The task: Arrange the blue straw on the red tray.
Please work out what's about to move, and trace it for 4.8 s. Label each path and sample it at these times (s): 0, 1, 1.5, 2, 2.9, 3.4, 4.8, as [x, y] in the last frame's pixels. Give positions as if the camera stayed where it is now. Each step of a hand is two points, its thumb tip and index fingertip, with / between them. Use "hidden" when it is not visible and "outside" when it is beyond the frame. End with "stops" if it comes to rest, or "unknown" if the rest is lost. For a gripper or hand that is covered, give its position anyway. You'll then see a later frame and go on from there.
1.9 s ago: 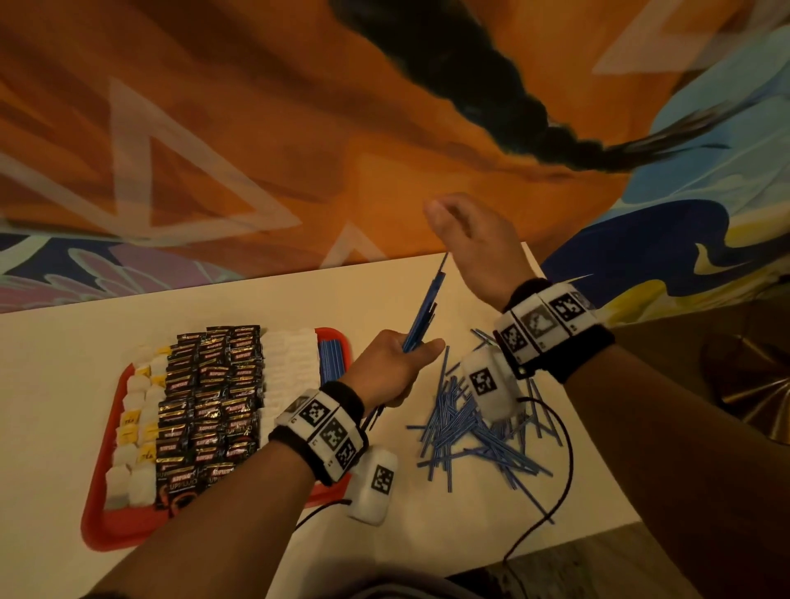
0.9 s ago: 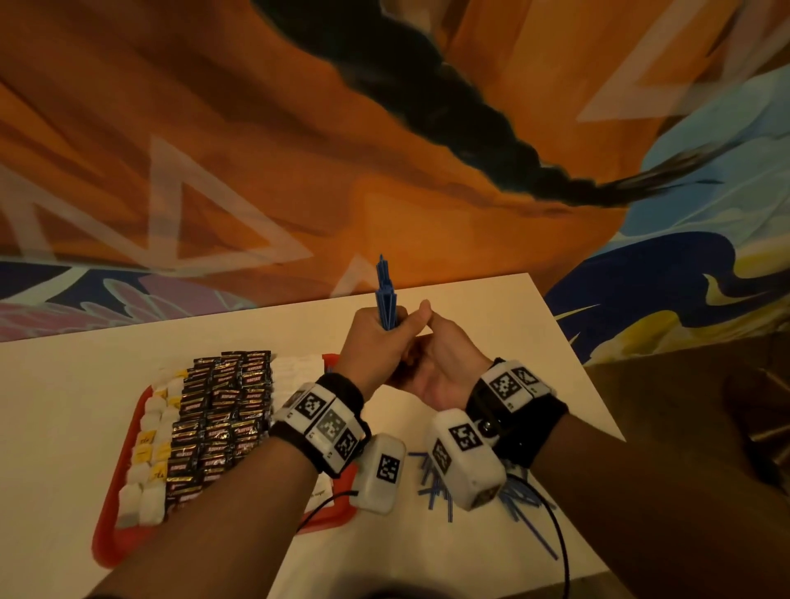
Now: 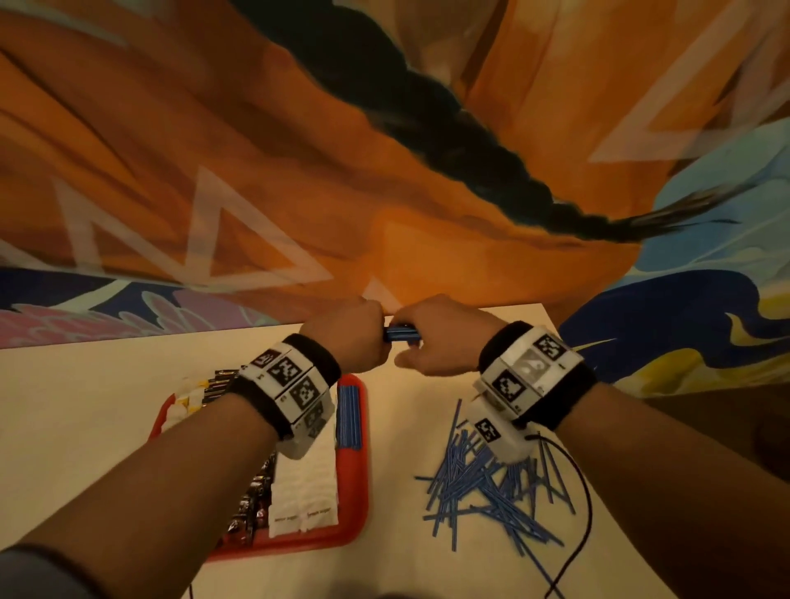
bundle of blue straws: [400, 333] [390, 314] [369, 341] [348, 386] [350, 469] [351, 472] [360, 473]
bundle of blue straws: [488, 482] [488, 482] [488, 482] [488, 482] [488, 482] [488, 482] [543, 434]
left hand: [384, 332]/[369, 337] [386, 304]/[388, 306] [379, 336]/[376, 332] [359, 377]/[366, 380] [353, 474]/[347, 472] [349, 474]/[336, 462] [479, 483]/[444, 465]
right hand: [393, 357]/[396, 338] [429, 240]/[403, 257] [384, 365]/[392, 375] [369, 424]/[369, 411] [416, 513]/[419, 501] [417, 516]/[418, 500] [535, 533]/[550, 494]

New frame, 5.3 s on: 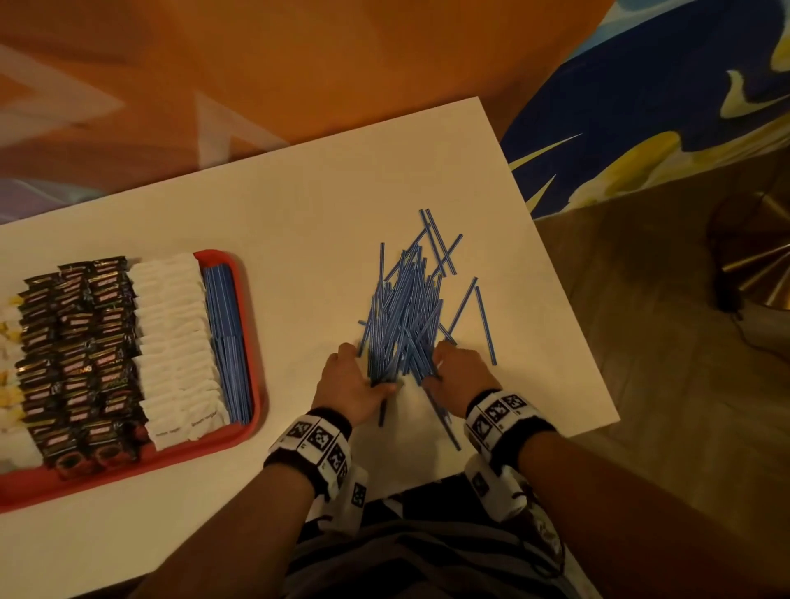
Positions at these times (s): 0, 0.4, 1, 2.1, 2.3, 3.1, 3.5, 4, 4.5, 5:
bundle of blue straws: [389, 324] [394, 309] [376, 307] [328, 295] [333, 284] [281, 308] [182, 270] [35, 206] outside [111, 321]
bundle of blue straws: [413, 321] [414, 317] [391, 340] stops
single blue straw: hidden hidden hidden hidden hidden hidden hidden hidden [227, 299] [255, 285]
left hand: [398, 383]/[359, 352] [427, 344]/[369, 314] [374, 310]/[372, 318] [329, 297]/[340, 310] [338, 289]/[338, 311] [228, 248]/[312, 298] [210, 227]/[189, 278] [87, 162]/[32, 257] outside [119, 265]/[125, 341]
right hand: [425, 377]/[435, 367] [439, 370]/[436, 359] [432, 373]/[434, 369] [357, 280]/[378, 272] [332, 214]/[357, 219] [285, 119]/[265, 182] [115, 116]/[177, 139] [155, 348]/[139, 342] [139, 350]/[122, 383] [167, 302]/[172, 312]

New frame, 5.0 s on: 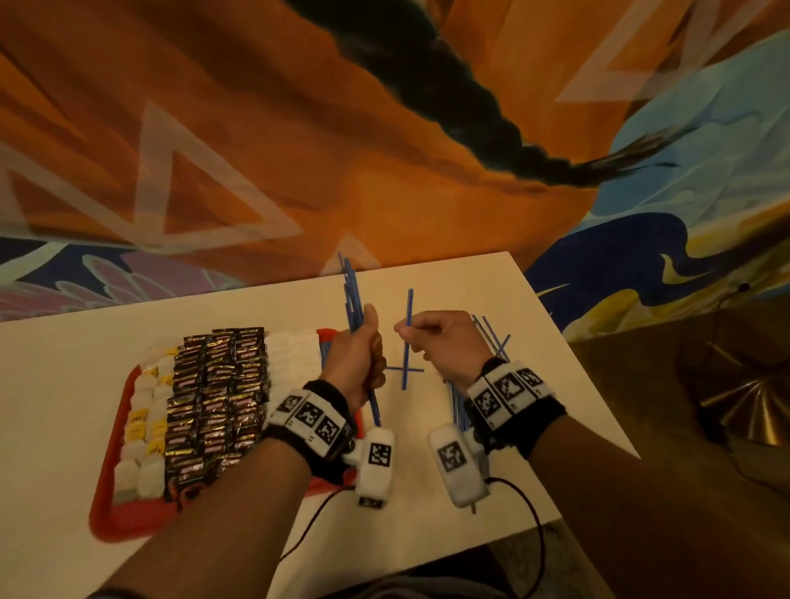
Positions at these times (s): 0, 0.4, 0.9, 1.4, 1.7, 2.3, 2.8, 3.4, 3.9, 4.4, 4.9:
bundle of blue straws: [362, 336] [382, 363] [408, 371] [361, 399] [329, 422] [306, 416] [285, 419] [314, 358] [332, 165] outside hidden
single blue straw: [401, 369] [401, 369] [401, 369] [401, 369] [383, 366] [382, 357] [361, 377] [349, 322] hidden hidden hidden
single blue straw: [407, 338] [402, 357] [370, 380] [370, 380] [370, 380] [370, 380] [357, 385] [353, 322] hidden hidden hidden
left hand: [371, 305]/[372, 347] [390, 343]/[416, 370] [418, 345]/[419, 382] [369, 369]/[365, 395] [341, 401]/[334, 423] [322, 396]/[314, 419] [304, 398]/[291, 423] [333, 331]/[331, 364] [346, 121]/[360, 162] outside unknown
right hand: [400, 327]/[397, 334] [394, 343]/[400, 341] [365, 285]/[370, 308] [377, 332]/[377, 335] [388, 374]/[396, 361] [382, 377]/[386, 370] [366, 397]/[369, 399] [355, 338]/[345, 351] [356, 169]/[361, 154] outside outside

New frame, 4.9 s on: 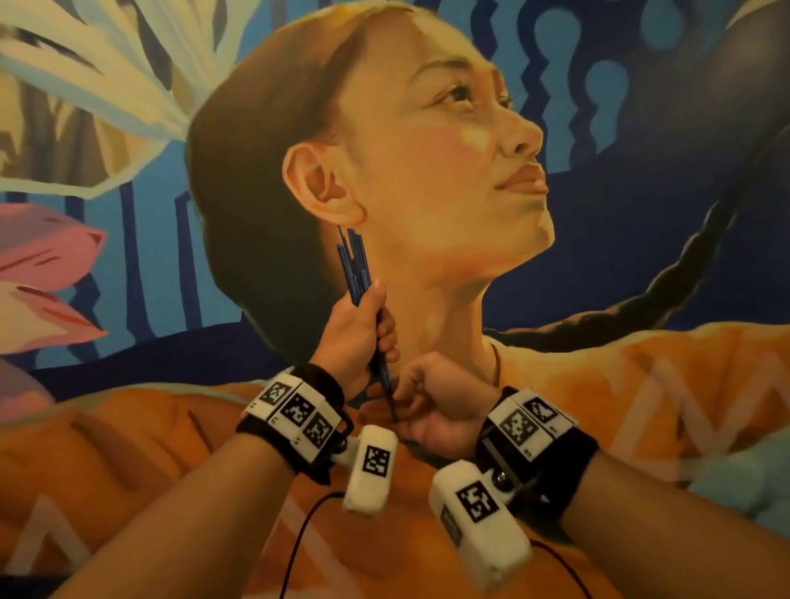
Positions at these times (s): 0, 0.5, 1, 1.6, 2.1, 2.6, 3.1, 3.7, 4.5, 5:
bundle of blue straws: [367, 315] [376, 319] [394, 326] [404, 325] [413, 324] [411, 330] [405, 346] [409, 411] outside outside
left hand: [380, 281]/[381, 308] [406, 299]/[387, 334] [404, 336]/[379, 346] [399, 329]/[399, 314] [412, 322]/[404, 310] [398, 331]/[401, 321] [397, 299]/[383, 332] [387, 360]/[375, 390] outside outside
right hand: [398, 402]/[370, 387] [396, 384]/[378, 370] [380, 299]/[385, 326] [407, 326]/[405, 325] [434, 324]/[449, 331] [437, 268]/[436, 276] [394, 371]/[390, 350] [416, 425]/[416, 430] outside outside

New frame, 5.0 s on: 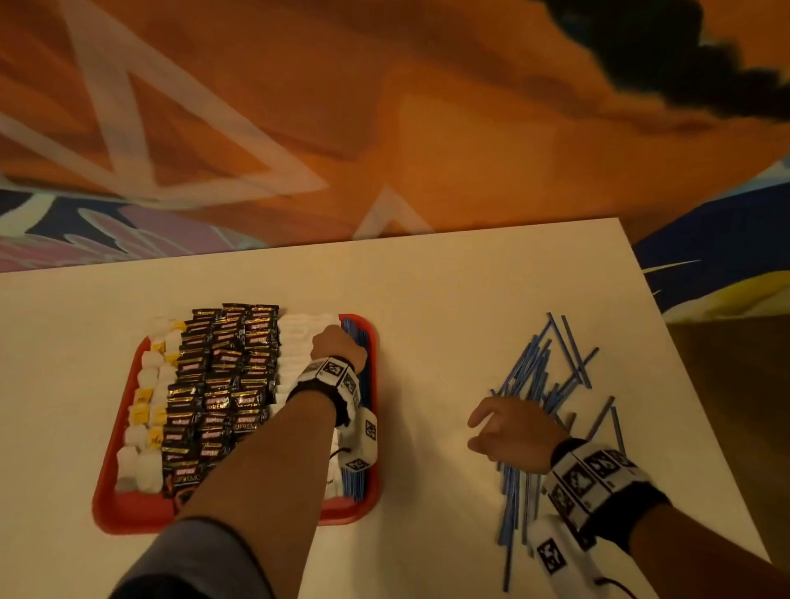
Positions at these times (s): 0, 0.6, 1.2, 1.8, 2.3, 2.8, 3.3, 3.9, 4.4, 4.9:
bundle of blue straws: [528, 395] [528, 395] [592, 427] [618, 423] [638, 381] [608, 376] [585, 388] [589, 403] [569, 400] [632, 375]
left hand: [356, 352]/[345, 350] [356, 355]/[354, 337] [525, 516]/[502, 460] [541, 390]/[481, 350] [538, 413]/[520, 354] [523, 400]/[489, 358] [493, 365]/[492, 372] [477, 370]/[487, 372] [461, 376]/[472, 364] [476, 336]/[489, 328]
right hand: [464, 442]/[470, 430] [472, 445]/[475, 432] [586, 470]/[636, 436] [591, 456]/[597, 433] [590, 441]/[583, 434] [588, 439]/[579, 431] [588, 436]/[581, 434] [590, 438]/[578, 431] [589, 434]/[578, 431] [500, 298]/[486, 282]

